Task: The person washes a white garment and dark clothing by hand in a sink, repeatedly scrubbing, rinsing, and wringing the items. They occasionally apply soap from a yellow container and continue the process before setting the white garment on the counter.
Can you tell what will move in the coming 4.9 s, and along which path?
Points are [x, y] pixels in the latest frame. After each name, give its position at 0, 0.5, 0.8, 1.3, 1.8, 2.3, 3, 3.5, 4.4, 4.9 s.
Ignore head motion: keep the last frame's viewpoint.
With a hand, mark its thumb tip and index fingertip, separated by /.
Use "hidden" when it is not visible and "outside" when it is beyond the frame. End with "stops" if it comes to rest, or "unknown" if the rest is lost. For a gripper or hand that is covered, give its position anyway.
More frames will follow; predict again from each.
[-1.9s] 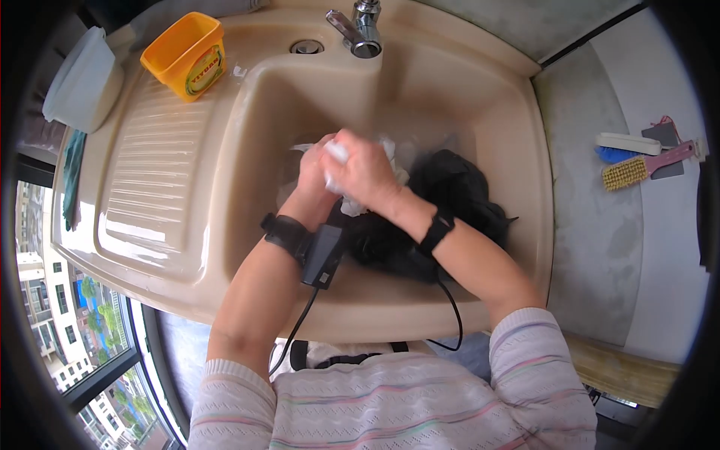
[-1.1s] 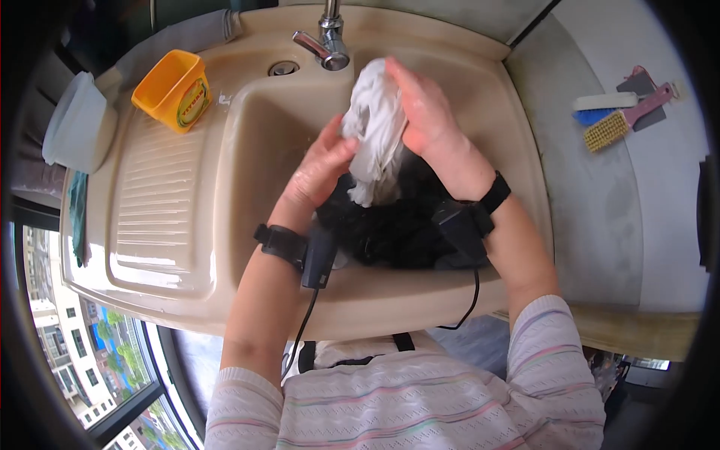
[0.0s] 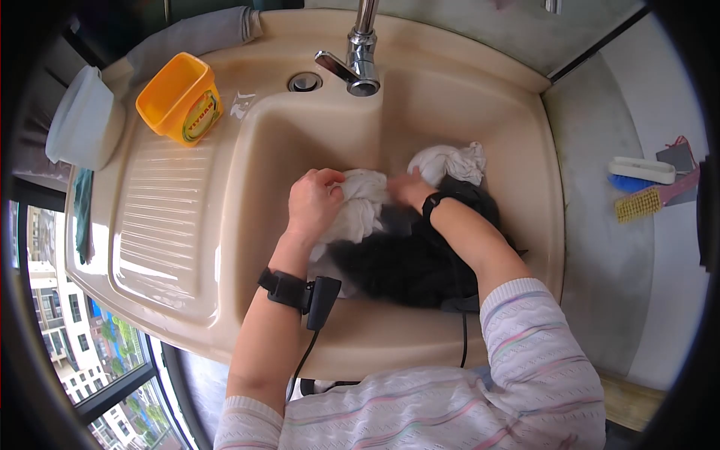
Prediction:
white garment: [366, 197] [401, 163] [413, 172] [369, 192] [448, 144] [396, 178] [386, 188] [397, 182] [399, 181] [378, 254]
left hand: [334, 189]/[338, 178] [375, 212]/[365, 186] [359, 194]/[356, 183] [313, 181]/[318, 173] [324, 188]/[330, 181] [330, 192]/[339, 185] [333, 192]/[339, 187] [332, 192]/[339, 187] [359, 182]/[359, 180] [345, 181]/[374, 188]
right hand: [396, 203]/[388, 180] [423, 161]/[408, 144] [449, 131]/[437, 109] [399, 208]/[397, 200] [512, 109]/[496, 84] [403, 213]/[394, 195] [417, 171]/[416, 164] [445, 145]/[440, 136] [418, 159]/[402, 153] [442, 304]/[424, 323]

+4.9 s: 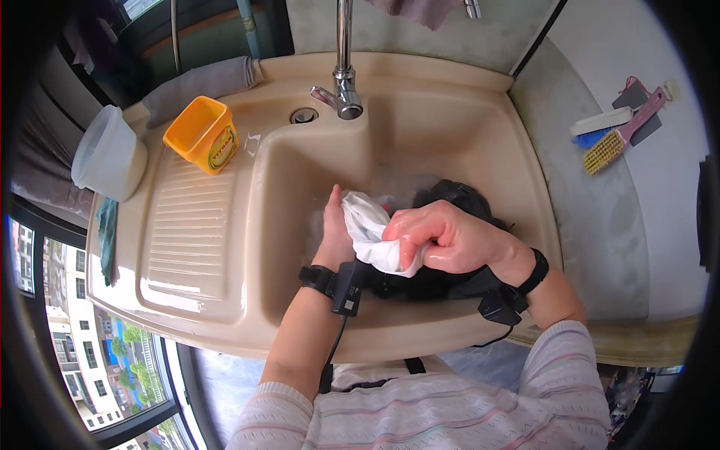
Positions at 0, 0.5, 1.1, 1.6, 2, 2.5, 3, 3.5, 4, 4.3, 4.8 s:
white garment: [377, 234] [382, 197] [409, 191] [395, 196] [409, 201] [412, 214] [406, 179] [424, 222] [387, 245] [322, 239] [237, 271]
teal cloth: [107, 236] [107, 236] [107, 236] [107, 236] [107, 236] [107, 236] [107, 236] [107, 236] [107, 236] [107, 236] [105, 222]
left hand: [345, 189]/[370, 192] [365, 186]/[384, 177] [387, 178]/[411, 180] [393, 195]/[401, 187] [386, 180]/[416, 183] [418, 237]/[396, 216] [376, 174]/[390, 174] [421, 256]/[431, 244] [418, 306]/[426, 301] [290, 227]/[294, 212] [110, 255]/[110, 247]
right hand: [429, 252]/[415, 265] [393, 175]/[381, 176] [410, 146]/[395, 151] [402, 163]/[391, 148] [408, 150]/[402, 145] [400, 198]/[400, 189] [420, 161]/[422, 143] [399, 196]/[389, 201] [377, 255]/[380, 250] [349, 207]/[341, 215] [247, 230]/[246, 230]

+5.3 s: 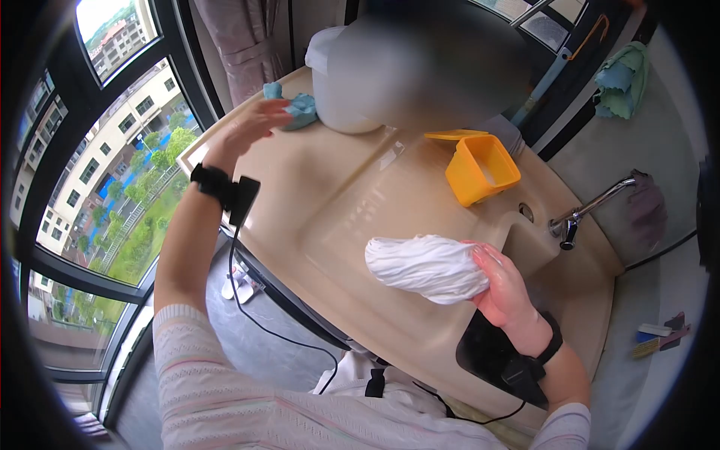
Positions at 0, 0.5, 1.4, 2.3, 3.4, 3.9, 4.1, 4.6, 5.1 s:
white garment: [428, 268] [314, 187] [293, 182] stops
white sock: hidden hidden [506, 296] [528, 287] [483, 310] [519, 314] [528, 317] [537, 317] [534, 324]
white sock: hidden hidden [459, 325] [459, 325] [459, 325] [459, 325] [466, 324] [485, 323] [532, 327]
left hand: [292, 117]/[289, 105] [302, 192]/[298, 164] [542, 296]/[553, 280] [522, 286]/[519, 278] [524, 276]/[524, 271] [503, 307]/[500, 304] [477, 304]/[474, 301] [492, 309]/[489, 308] [541, 309]/[542, 306]
right hand: [477, 252]/[462, 245] [483, 242]/[467, 229] [511, 295]/[511, 292] [538, 280]/[531, 274] [458, 340]/[457, 332] [528, 316]/[529, 314] [535, 316]/[535, 315] [546, 313]/[543, 309] [536, 313]/[529, 304]

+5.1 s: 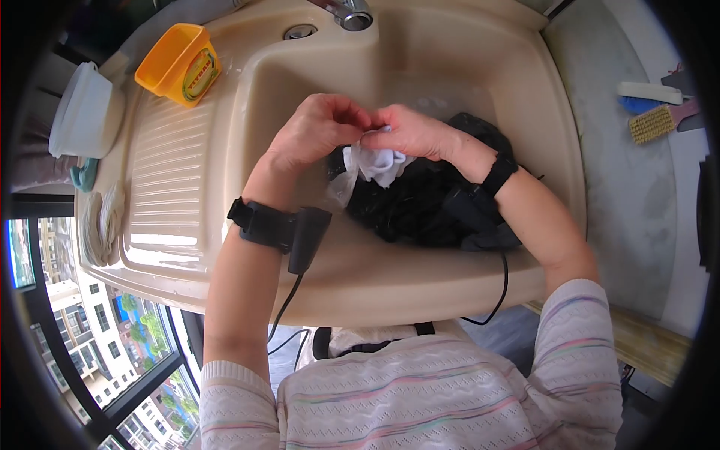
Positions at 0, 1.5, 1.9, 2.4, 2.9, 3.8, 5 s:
white sock: [381, 161] [306, 163] [302, 157] [305, 164] [326, 185] [364, 211] [404, 134]
white sock: [344, 180] [286, 199] [280, 195] [285, 197] [300, 205] [361, 221] [385, 145]
left hand: [361, 136]/[365, 129] [287, 134]/[321, 128] [277, 124]/[318, 117] [286, 114]/[317, 103] [284, 114]/[322, 110] [336, 127]/[358, 128] [369, 141]/[378, 114]
right hand: [364, 145]/[353, 137] [176, 102]/[186, 83] [167, 15]/[169, 26] [274, 154]/[299, 98] [287, 131]/[322, 94] [327, 138]/[341, 142] [422, 147]/[416, 150]

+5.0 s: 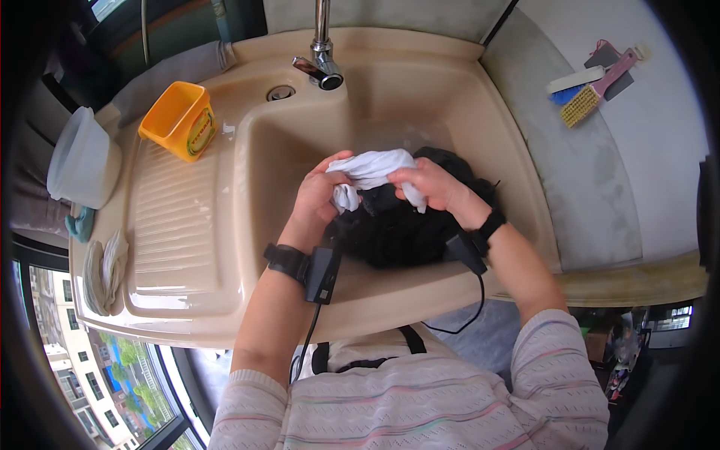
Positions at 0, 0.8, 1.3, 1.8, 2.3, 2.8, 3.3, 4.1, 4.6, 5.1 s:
white sock: [375, 169] [347, 198] [360, 190] [369, 157] [366, 161] [357, 198] [364, 183] [382, 169] [368, 176] [353, 188]
white sock: [362, 178] [349, 204] [359, 199] [367, 161] [362, 186] [360, 209] [360, 194] [371, 174] [360, 186] [355, 199]
left hand: [349, 177]/[353, 156] [333, 167]/[346, 165] [351, 165]/[367, 169] [329, 145]/[362, 154] [354, 177]/[355, 159] [337, 165]/[347, 167] [353, 167]/[359, 162] [344, 175]/[350, 159] [343, 168]/[345, 158] [338, 164]/[352, 166]
right hand: [390, 176]/[386, 180] [334, 169]/[344, 171] [358, 159]/[367, 162] [367, 159]/[360, 146] [399, 151]/[385, 140] [339, 149]/[347, 154] [367, 142]/[372, 151] [402, 149]/[407, 160] [389, 179]/[381, 173] [343, 165]/[350, 159]

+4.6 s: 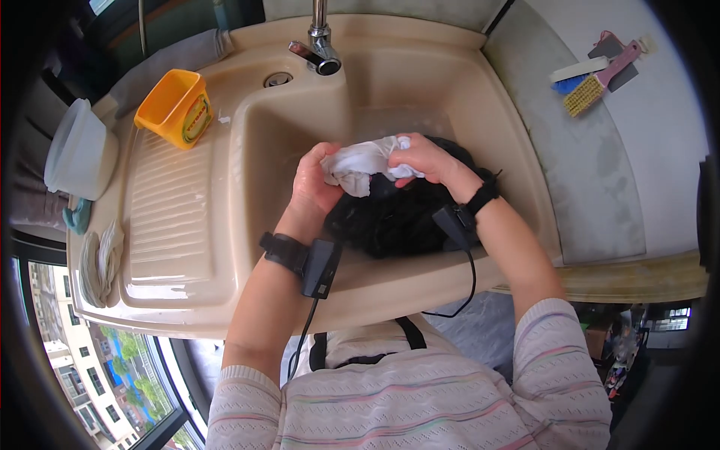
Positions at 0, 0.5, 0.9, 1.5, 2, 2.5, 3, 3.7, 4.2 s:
white sock: [366, 161] [350, 173] [366, 177] [391, 203] [377, 200] [377, 197] [390, 220] [402, 216] [402, 216]
white sock: [358, 172] [352, 185] [363, 186] [398, 195] [416, 164] [419, 171] [422, 197] [402, 181] [403, 160]
left hand: [340, 152]/[342, 143] [336, 149]/[349, 152] [344, 143]/[358, 149] [385, 189]/[391, 172] [377, 179]/[384, 163] [376, 172]/[379, 154] [383, 193]/[387, 179] [386, 185]/[391, 183] [344, 158]/[351, 160]
right hand: [388, 165]/[379, 158] [341, 150]/[348, 144] [363, 153]/[367, 154] [408, 193]/[400, 184] [430, 157]/[419, 163] [414, 161]/[406, 158] [418, 201]/[415, 188] [413, 182]/[402, 178] [444, 162]/[439, 163]

